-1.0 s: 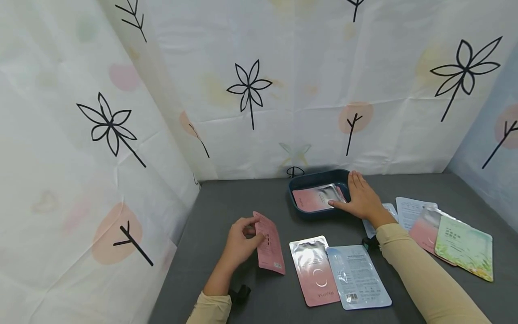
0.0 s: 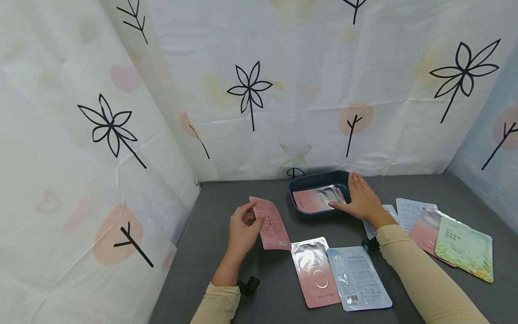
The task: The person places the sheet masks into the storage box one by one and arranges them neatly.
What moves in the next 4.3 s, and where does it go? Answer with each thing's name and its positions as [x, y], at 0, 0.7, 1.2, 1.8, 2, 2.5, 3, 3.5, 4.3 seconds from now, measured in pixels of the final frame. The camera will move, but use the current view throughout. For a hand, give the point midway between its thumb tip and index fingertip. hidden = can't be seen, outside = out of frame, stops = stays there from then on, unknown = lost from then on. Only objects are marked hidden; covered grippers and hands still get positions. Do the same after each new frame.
pink sheet mask packet with printed text: [270, 224] [280, 209] [284, 203] [284, 200] [284, 197] [296, 198] [311, 197] [316, 198] [316, 198]
left hand: [259, 210] [267, 196] [269, 191] [271, 192] [274, 193] [288, 200] [303, 212] [304, 220] [293, 244]

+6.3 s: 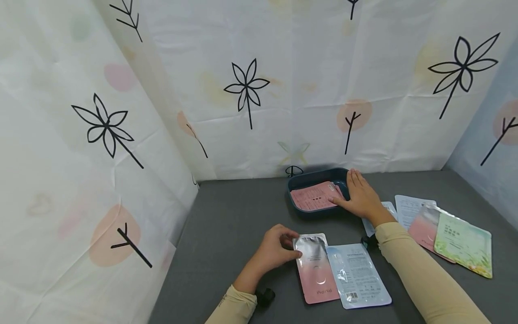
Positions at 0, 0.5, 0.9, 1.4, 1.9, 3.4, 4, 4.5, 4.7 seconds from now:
silver and pink sheet mask packet: [316, 267] [310, 261] [301, 251] [293, 239] [290, 220] [290, 199] [298, 202] [299, 200] [301, 198]
left hand: [300, 248] [295, 238] [289, 228] [283, 216] [279, 200] [274, 183] [279, 190] [281, 191] [283, 193]

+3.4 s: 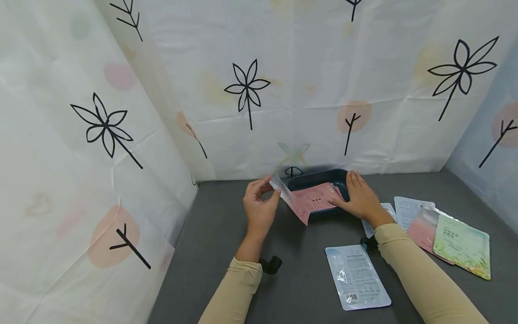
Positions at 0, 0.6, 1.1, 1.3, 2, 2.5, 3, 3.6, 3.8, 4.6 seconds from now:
silver and pink sheet mask packet: [291, 200] [298, 203] [300, 201] [301, 198] [319, 196] stops
left hand: [274, 184] [280, 191] [281, 192] [283, 194] [295, 204] [290, 199] [300, 193] [306, 191] stops

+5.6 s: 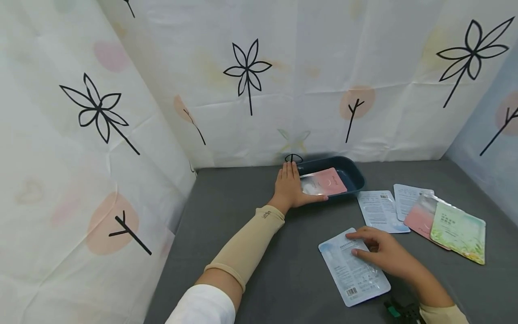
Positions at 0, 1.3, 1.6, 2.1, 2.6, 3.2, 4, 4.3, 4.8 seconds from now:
light blue sheet mask packet: [354, 266] [373, 187] [369, 180] [346, 184] [337, 184] [324, 183] stops
right hand: [348, 246] [389, 176] [384, 173] [372, 178] [360, 185] [363, 193] [387, 205] [368, 190] [356, 182]

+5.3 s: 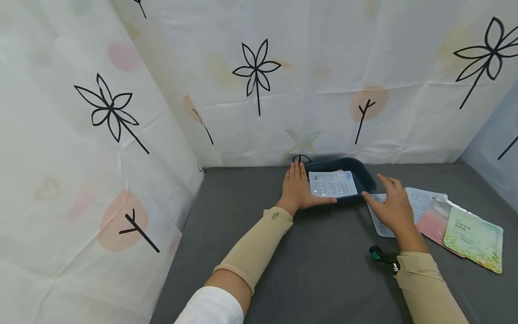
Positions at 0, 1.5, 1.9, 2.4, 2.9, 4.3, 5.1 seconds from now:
light blue sheet mask packet: [384, 218] [388, 216] [389, 220] [391, 221] [403, 213] [377, 181] [352, 179]
right hand: [373, 184] [388, 207] [389, 209] [398, 206] [413, 196] [396, 177] [383, 184]

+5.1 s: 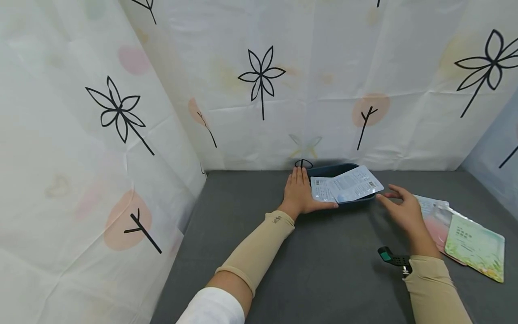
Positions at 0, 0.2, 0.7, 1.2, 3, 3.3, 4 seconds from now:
light blue sheet mask packet: [354, 184] [354, 184] [344, 188] stops
green floral sheet mask packet: [475, 248] [475, 248] [475, 248] [475, 248] [472, 245] [468, 245] [458, 243]
right hand: [385, 190] [380, 190] [375, 193] [397, 198] [496, 248] unknown

